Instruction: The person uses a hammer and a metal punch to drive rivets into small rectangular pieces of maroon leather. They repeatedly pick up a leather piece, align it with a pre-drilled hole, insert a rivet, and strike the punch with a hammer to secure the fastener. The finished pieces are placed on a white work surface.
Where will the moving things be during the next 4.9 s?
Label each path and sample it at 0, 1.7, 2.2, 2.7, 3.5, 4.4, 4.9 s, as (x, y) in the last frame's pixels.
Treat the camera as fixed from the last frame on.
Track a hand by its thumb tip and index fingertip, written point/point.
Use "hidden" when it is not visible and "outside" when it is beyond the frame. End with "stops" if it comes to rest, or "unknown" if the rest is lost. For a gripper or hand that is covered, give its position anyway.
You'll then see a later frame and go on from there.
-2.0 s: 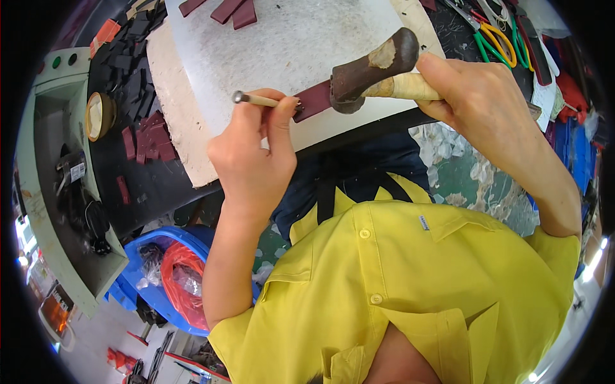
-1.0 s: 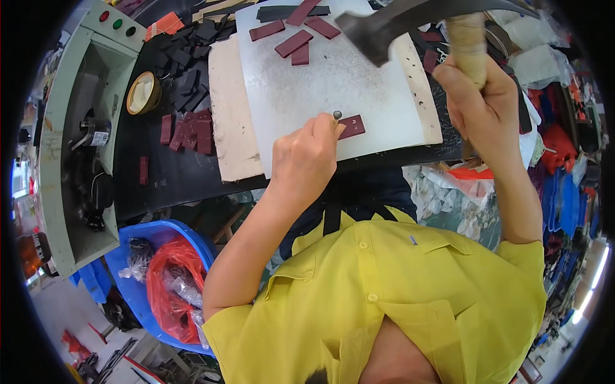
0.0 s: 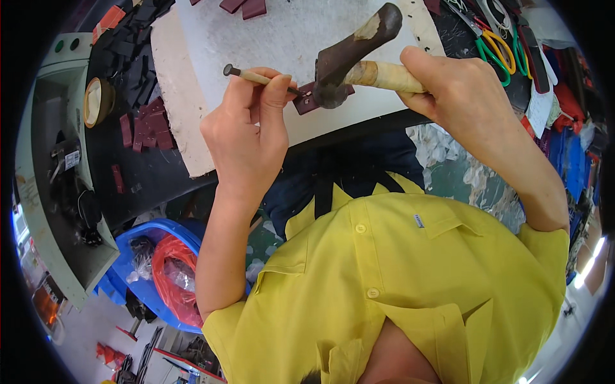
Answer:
hammer with taped wooden handle: (370, 74) (479, 41) stops
metal punch with taped shaft: (258, 78) (89, 133) hidden hidden hidden (252, 114) (299, 148)
maroon leather template with four holes: (315, 98) (315, 98) (315, 98) (315, 98) (365, 15) (365, 10) (365, 10)
small maroon leather rectangle: outside outside outside outside outside (282, 56) hidden
small maroon leather rectangle: (233, 4) (233, 4) (233, 4) (233, 4) (233, 4) (328, 197) (341, 103)
left hand: (281, 78)/(276, 86) (106, 129)/(129, 94) unknown
right hand: (406, 90)/(419, 74) (543, 59)/(530, 8) (410, 86)/(398, 59) (394, 50)/(385, 20) outside (361, 154)/(353, 149) (360, 96)/(360, 96)

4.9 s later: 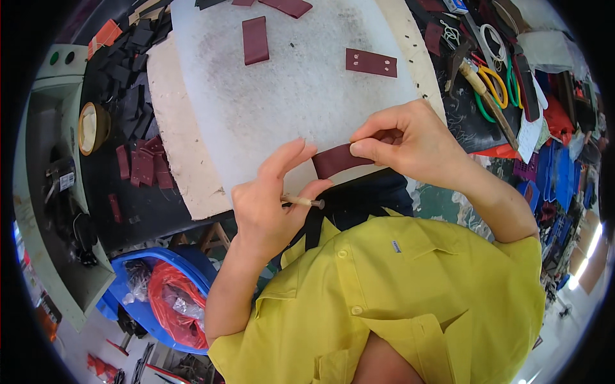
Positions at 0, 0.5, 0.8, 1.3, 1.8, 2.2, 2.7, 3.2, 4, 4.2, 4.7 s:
metal punch with taped shaft: (300, 201) (313, 201) (310, 205) (313, 203) (313, 199) (314, 205) (315, 200) (312, 201) (309, 184) (199, 148) (313, 110)
maroon leather template with four holes: (371, 62) (371, 62) (371, 62) (371, 62) (347, 158) (337, 159) (343, 158) (342, 157) (335, 145) (335, 146) (340, 149)
left hand: (324, 180)/(297, 139) (317, 181)/(319, 170) (317, 181)/(319, 168) (314, 178)/(318, 168) (317, 178)/(316, 166) (319, 180)/(323, 163) (317, 176)/(323, 165) (318, 177)/(321, 165) (308, 170)/(317, 153) (219, 135)/(221, 115) (333, 119)/(327, 108)
right hand: (358, 149)/(358, 146) (369, 138)/(375, 121) (369, 168)/(367, 142) (379, 103)/(382, 89) (367, 147)/(361, 143) (353, 152)/(358, 146) (364, 133)/(376, 112) (371, 168)/(372, 154) (368, 151)/(367, 147) stops

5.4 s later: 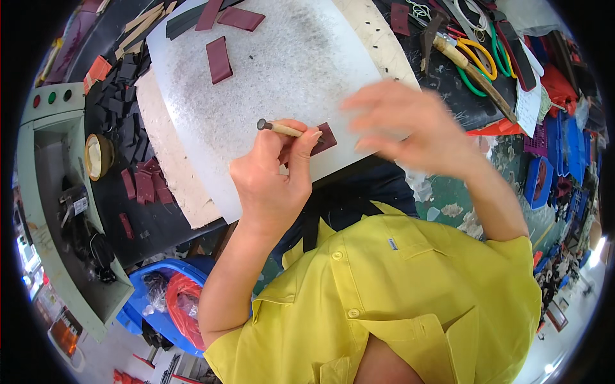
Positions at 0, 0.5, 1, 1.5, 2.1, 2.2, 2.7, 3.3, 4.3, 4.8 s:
hammer with taped wooden handle: (455, 56) (481, 35) (428, 62) (384, 126) (389, 125) (390, 124) (414, 55) (383, 128) (380, 125) (379, 52)
metal punch with taped shaft: (284, 130) (308, 137) (332, 114) (294, 129) (288, 125) (299, 123) (292, 124) (285, 126) (270, 148) (290, 132)
left hand: (311, 132)/(297, 141) (322, 134)/(310, 147) (330, 127)/(315, 140) (315, 135)/(305, 134) (311, 125)/(298, 135) (317, 125)/(303, 137) (332, 122)/(315, 131) (302, 128)/(294, 130) (285, 149)/(277, 156) (293, 143)/(284, 151)
right hand: (368, 124)/(366, 109) (466, 49)/(479, 51) (462, 94)/(491, 82) (400, 137)/(419, 120) (404, 142)/(422, 125) (405, 140)/(424, 125) (449, 77)/(465, 65) (402, 139)/(417, 122) (406, 138)/(418, 122) (403, 89)/(427, 70)

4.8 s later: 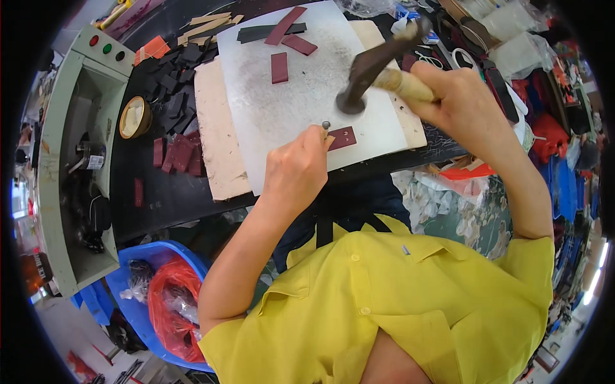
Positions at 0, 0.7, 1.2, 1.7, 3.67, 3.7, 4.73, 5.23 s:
hammer with taped wooden handle: (394, 81) (374, 135) (377, 136) (480, 119) (442, 97) stops
metal punch with taped shaft: (326, 130) (286, 129) (298, 130) (329, 123) (141, 202) (142, 202) (165, 181) (179, 169)
maroon leather template with four holes: (339, 138) (339, 138) (339, 138) (339, 138) (369, 90) stops
small punched maroon leather piece: hidden hidden hidden hidden (136, 183) (136, 182) (128, 174) (128, 174)
small punched maroon leather piece: hidden hidden hidden hidden (181, 159) (181, 159) (143, 171) (131, 164)
left hand: (325, 139)/(319, 142) (307, 130)/(299, 132) (315, 134)/(306, 137) (328, 134)/(321, 136) (146, 192)/(134, 191) (147, 190)/(135, 190) (153, 170)/(142, 170) (186, 167)/(181, 163)
right hand: (407, 103)/(422, 91) (390, 144)/(399, 129) (391, 146)/(399, 131) (402, 96)/(411, 84) (387, 98)/(382, 86) stops

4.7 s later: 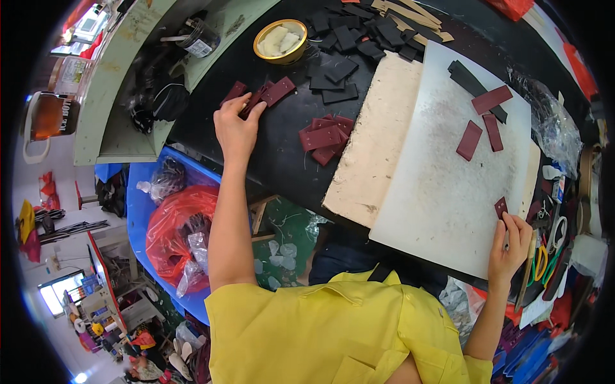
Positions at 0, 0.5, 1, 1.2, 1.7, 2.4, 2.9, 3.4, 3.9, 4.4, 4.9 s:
metal punch with taped shaft: (270, 129) (296, 131) (300, 141) (302, 145) (306, 155) hidden hidden (422, 133) (413, 169) (406, 203) (402, 203)
small maroon leather rectangle: (320, 138) (319, 138) (281, 97) (284, 98) (284, 98) hidden hidden hidden hidden hidden hidden
small maroon leather rectangle: (469, 140) (469, 140) (469, 140) (469, 140) (469, 140) (469, 140) (469, 140) (469, 140) (450, 159) (438, 196) (434, 195)
small maroon leather rectangle: (493, 132) (493, 132) (493, 132) (493, 132) (493, 132) (493, 132) (493, 132) (493, 127) (475, 232) (506, 238) (506, 238)
small punched maroon leather piece: (328, 152) (328, 152) (328, 152) (328, 152) (322, 157) (265, 107) hidden hidden hidden hidden hidden
left hand: (262, 105)/(248, 95) (306, 136)/(302, 126) (272, 105)/(263, 100) (317, 140)/(307, 127) (327, 158)/(319, 146) (271, 109)/(260, 99) (323, 132)/(311, 126) (435, 145)/(428, 128) (424, 165)/(432, 152) (409, 202)/(423, 192) (408, 204)/(419, 191)
right hand: (503, 224)/(507, 214) (504, 224)/(507, 214) (503, 224)/(507, 214) (503, 224)/(507, 215) (503, 224)/(506, 215) (501, 224)/(505, 215) (507, 200)/(514, 188) (495, 149)/(497, 142) (456, 250)/(462, 237) (519, 214)/(521, 206) (542, 190)/(547, 185)

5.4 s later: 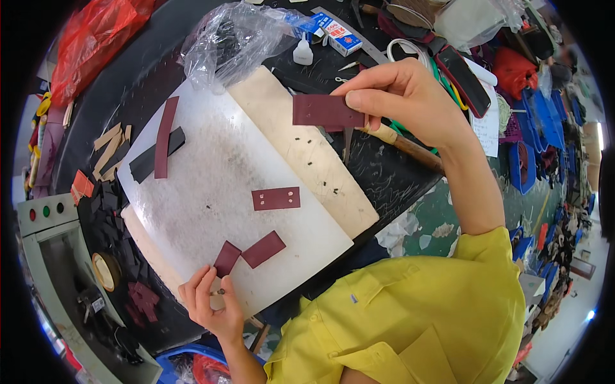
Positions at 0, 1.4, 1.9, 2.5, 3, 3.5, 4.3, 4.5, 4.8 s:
hammer with taped wooden handle: (384, 133) (384, 133) (384, 133) (384, 133) (378, 127) (424, 124) hidden hidden hidden
metal punch with taped shaft: (217, 293) (218, 272) (227, 276) (239, 281) (226, 278) (198, 299) (185, 317) (184, 320) (189, 317)
wide maroon leather piece with small holes: (327, 110) (279, 233) (284, 234) (291, 234) (281, 231) (225, 251) (199, 270) (197, 274) (201, 266)
left hand: (225, 280)/(214, 272) (262, 240)/(253, 214) (269, 246)/(255, 218) (290, 257)/(254, 212) (255, 246)/(242, 218) (204, 270)/(194, 247) (183, 292)/(173, 266) (182, 295)/(171, 269) (189, 291)/(177, 271)
right hand: (349, 102)/(334, 101) (320, 205)/(295, 204) (321, 216)/(299, 204) (322, 213)/(302, 200) (385, 138)/(387, 120) (428, 142)/(437, 129) (388, 85)/(389, 76) (390, 90)/(390, 81) (353, 115)/(340, 98)

